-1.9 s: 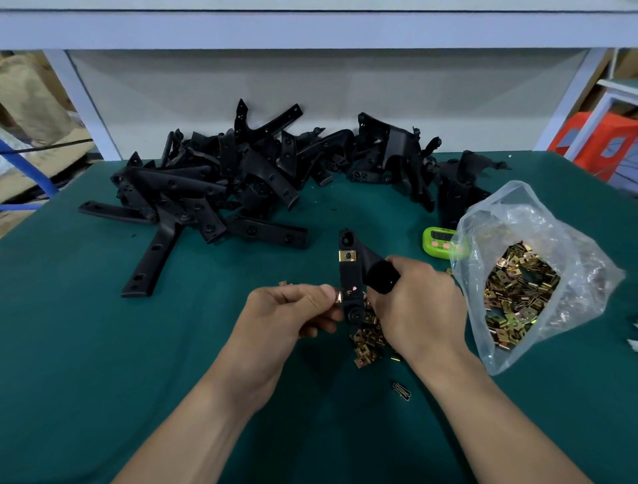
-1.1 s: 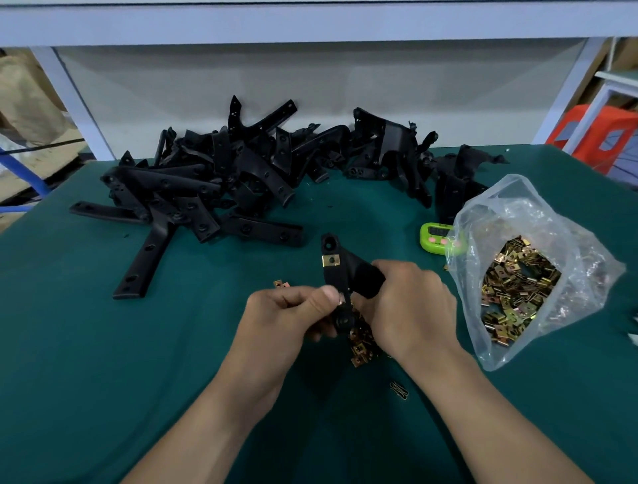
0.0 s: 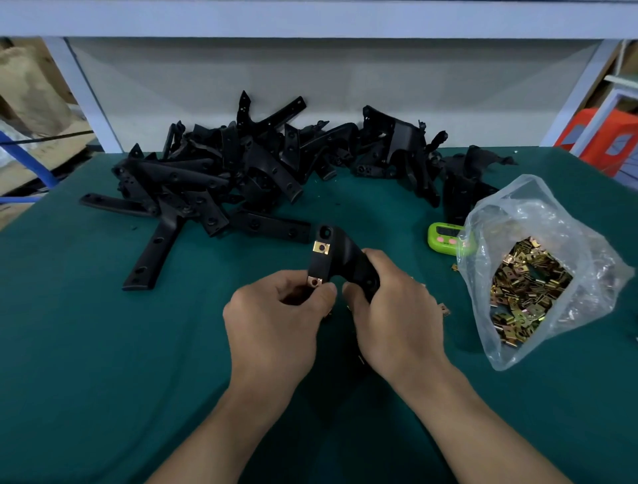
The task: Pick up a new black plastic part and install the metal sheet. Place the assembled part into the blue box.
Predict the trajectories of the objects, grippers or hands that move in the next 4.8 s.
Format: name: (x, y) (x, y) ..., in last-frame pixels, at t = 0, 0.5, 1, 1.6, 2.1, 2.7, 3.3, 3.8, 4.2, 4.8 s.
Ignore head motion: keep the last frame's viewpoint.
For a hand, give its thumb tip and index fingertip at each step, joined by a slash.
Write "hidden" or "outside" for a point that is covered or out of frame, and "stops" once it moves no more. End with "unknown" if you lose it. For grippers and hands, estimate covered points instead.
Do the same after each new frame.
black plastic bracket: (341, 257) (345, 256) (434, 270) outside hidden hidden hidden hidden hidden hidden
brass metal clip: (315, 282) (346, 285) (388, 289) hidden hidden hidden hidden hidden hidden hidden
pile of black plastic brackets: (265, 170) (265, 170) (265, 170) (265, 170) (265, 170) (265, 170) (265, 170) (246, 152) (262, 162) (272, 172)
left hand: (329, 284)/(323, 287) (336, 282)/(326, 231) (404, 309)/(456, 249) outside outside (574, 234)/outside (345, 272)/(337, 240) (187, 184)/(146, 177) (275, 178)/(257, 162) (293, 211)/(276, 172)
right hand: (346, 282)/(353, 259) (353, 282)/(361, 263) (450, 340)/(439, 309) outside outside (599, 281)/(573, 234) (372, 203)/(403, 184) (392, 157)/(440, 148) (362, 182)/(394, 154) (373, 190)/(365, 169)

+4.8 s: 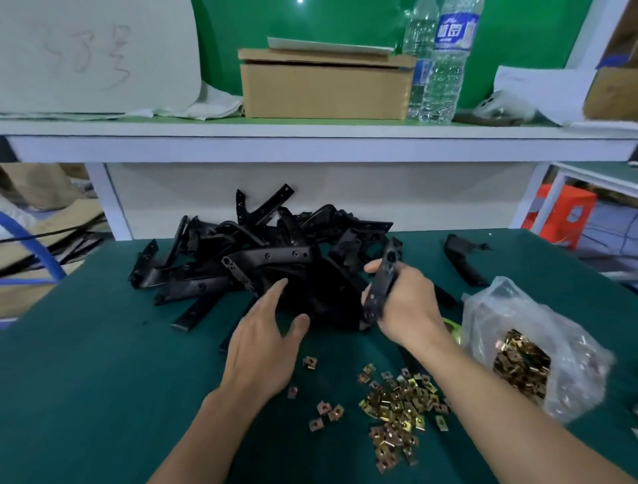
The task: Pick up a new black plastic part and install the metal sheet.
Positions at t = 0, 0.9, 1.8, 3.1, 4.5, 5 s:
black plastic bracket: (384, 282) (382, 386) (386, 390) (384, 390) (376, 397) (377, 397)
left hand: (305, 310)/(287, 274) (329, 383)/(339, 380) (342, 386)/(350, 396) (340, 394)/(350, 382) (351, 394)/(361, 377) (347, 379)/(354, 383)
right hand: (375, 289)/(367, 270) (387, 400)/(388, 383) (388, 402)/(383, 376) (391, 408)/(381, 377) (382, 412)/(373, 378) (386, 413)/(375, 382)

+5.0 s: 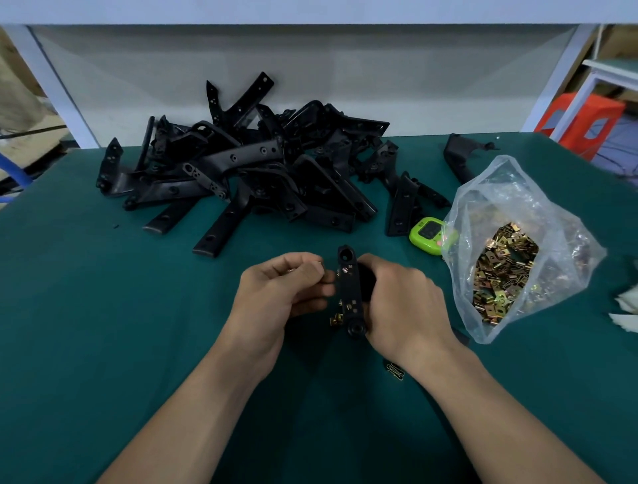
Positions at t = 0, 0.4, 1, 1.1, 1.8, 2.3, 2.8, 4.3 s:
black plastic bracket: (354, 285) (353, 286) (351, 289) (352, 289) (349, 290) (349, 279) (348, 281) (357, 269)
brass metal clip: (325, 271) (331, 274) (329, 273) (329, 274) (330, 281) (324, 283) (329, 286) (349, 247)
left hand: (320, 265)/(325, 265) (325, 270)/(343, 273) (335, 280)/(332, 268) (330, 278)/(329, 265) (329, 288)/(332, 269) (358, 288)/(318, 232) (347, 286)/(325, 232) (338, 317)/(330, 314)
right hand: (362, 299)/(352, 271) (367, 299)/(351, 268) (367, 292)/(351, 269) (365, 290)/(350, 268) (371, 287)/(353, 268) (369, 292)/(356, 274) (363, 287)/(353, 274) (353, 279)/(358, 237)

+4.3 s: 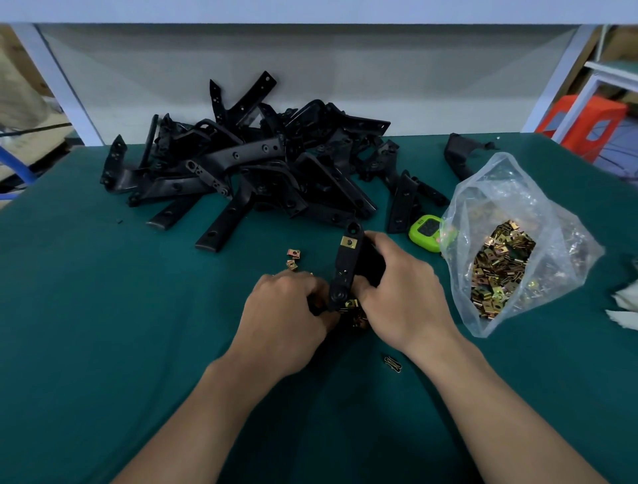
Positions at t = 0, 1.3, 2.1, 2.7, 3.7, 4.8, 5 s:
brass metal clip: (349, 242) (350, 244) (350, 244) (341, 254) (346, 247) (339, 248) (331, 250)
brass metal clip: hidden (323, 263) (330, 283) (329, 285) (339, 280) (332, 280) (321, 283)
left hand: (338, 311)/(329, 308) (313, 256)/(328, 274) (331, 277)/(332, 297) (328, 274)/(331, 296) (356, 290)/(356, 299) (344, 289)/(342, 300) (344, 266)/(337, 226)
right hand: (352, 274)/(358, 233) (355, 276)/(359, 231) (351, 278)/(355, 230) (346, 287)/(346, 237) (353, 280)/(361, 229) (347, 283)/(348, 233) (345, 290)/(339, 239)

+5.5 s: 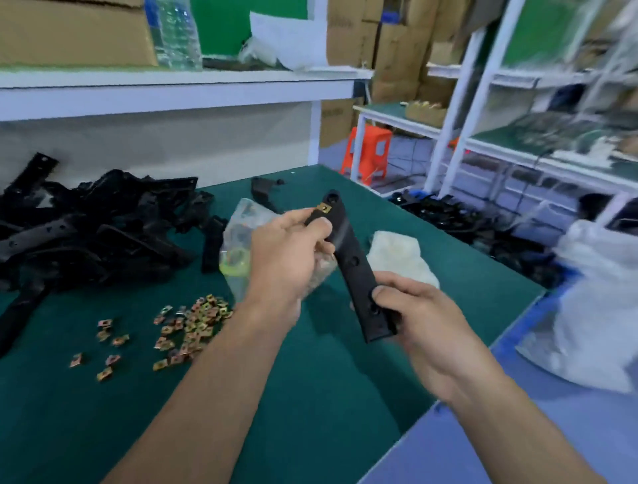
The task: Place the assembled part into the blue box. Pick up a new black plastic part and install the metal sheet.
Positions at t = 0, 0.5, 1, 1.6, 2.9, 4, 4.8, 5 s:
black plastic bracket: (351, 262) (553, 294) hidden hidden hidden hidden hidden hidden
black plastic bracket: hidden hidden hidden hidden (171, 213) (143, 278) (182, 280) (174, 283)
brass metal clip: (324, 208) (548, 248) hidden hidden hidden hidden hidden hidden
left hand: (324, 225)/(328, 212) (541, 254)/(529, 256) (471, 226)/(469, 240) (251, 185)/(254, 174) (145, 301)/(144, 283) (112, 284)/(136, 311) (174, 333)/(177, 327) (160, 332)/(164, 335)
right hand: (370, 299)/(350, 289) (555, 314)/(548, 309) (443, 244)/(437, 240) (251, 240)/(235, 228) (190, 237)/(182, 240) (182, 310)/(170, 273) (198, 307)/(190, 300) (192, 312)/(184, 304)

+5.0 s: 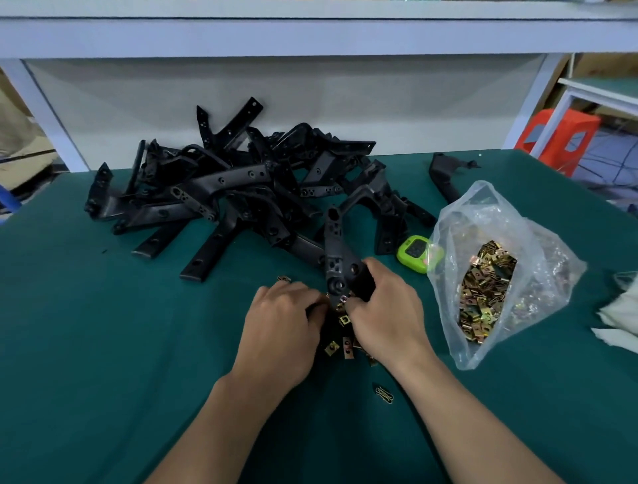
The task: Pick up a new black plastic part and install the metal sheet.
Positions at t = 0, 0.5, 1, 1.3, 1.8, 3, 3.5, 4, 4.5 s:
black plastic bracket: (344, 259) (352, 249) (358, 248) (353, 249) (374, 235) (345, 272) (340, 275) (328, 277) (316, 277)
brass metal clip: hidden hidden hidden hidden (337, 287) (302, 271) (308, 276) (293, 271) (282, 265)
left hand: (319, 308)/(323, 313) (341, 311)/(344, 304) (322, 305)/(329, 301) (363, 319)/(354, 318) (325, 289)/(336, 289) (301, 278)/(304, 280) (312, 284)/(310, 269) (290, 278)/(294, 261) (278, 270)/(279, 261)
right hand: (355, 298)/(352, 287) (359, 290)/(362, 273) (362, 294)/(365, 288) (357, 289)/(359, 279) (353, 288)/(367, 290) (379, 293)/(377, 294) (380, 298)/(377, 298) (381, 303)/(375, 302) (371, 304)/(366, 304)

